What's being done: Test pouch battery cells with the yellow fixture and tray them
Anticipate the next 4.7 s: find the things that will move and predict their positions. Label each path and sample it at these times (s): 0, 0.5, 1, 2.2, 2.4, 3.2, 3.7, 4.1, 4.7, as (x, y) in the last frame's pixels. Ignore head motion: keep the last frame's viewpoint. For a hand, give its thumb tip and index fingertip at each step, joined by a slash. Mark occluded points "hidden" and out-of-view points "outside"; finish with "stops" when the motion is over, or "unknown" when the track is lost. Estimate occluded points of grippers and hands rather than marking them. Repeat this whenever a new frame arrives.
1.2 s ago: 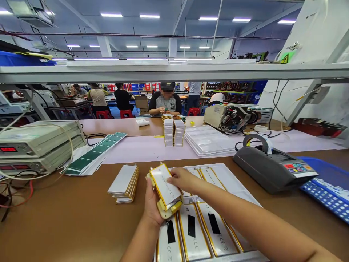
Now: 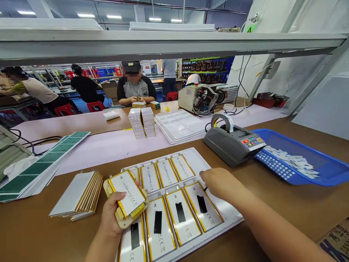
yellow test fixture: (125, 200) (122, 204) (68, 188) (133, 199) (128, 207) (128, 200) (125, 203) (129, 206) (127, 201)
plain white pouch cell: (128, 191) (125, 192) (73, 172) (56, 206) stops
pouch cell with black tape: (202, 205) (202, 205) (207, 194) (153, 181) (135, 191) (128, 189) (126, 192) hidden hidden
plain white pouch cell: (182, 167) (182, 167) (182, 167) (182, 167) (182, 167) (182, 167) (179, 170) (126, 191) (124, 190)
left hand: (128, 194)/(133, 178) (123, 191)/(129, 177) (82, 184)/(67, 167) (119, 182)/(141, 178) (113, 184)/(136, 178) (102, 186)/(128, 174) (99, 189)/(127, 177) (102, 190)/(131, 178) (102, 188)/(126, 176)
right hand: (211, 182)/(206, 186) (202, 189)/(205, 189) (201, 185)/(205, 183) (151, 171)/(158, 173) (134, 177)/(139, 179) (187, 161)/(185, 162) (175, 164)/(181, 165) (126, 181)/(125, 183) (186, 187)/(188, 189)

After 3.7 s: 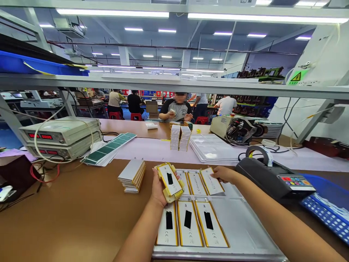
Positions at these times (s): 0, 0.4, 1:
plain white pouch cell: (212, 181) (172, 177) (170, 177)
right hand: (208, 174)/(213, 178) (173, 170)/(172, 172) (219, 196)/(220, 199)

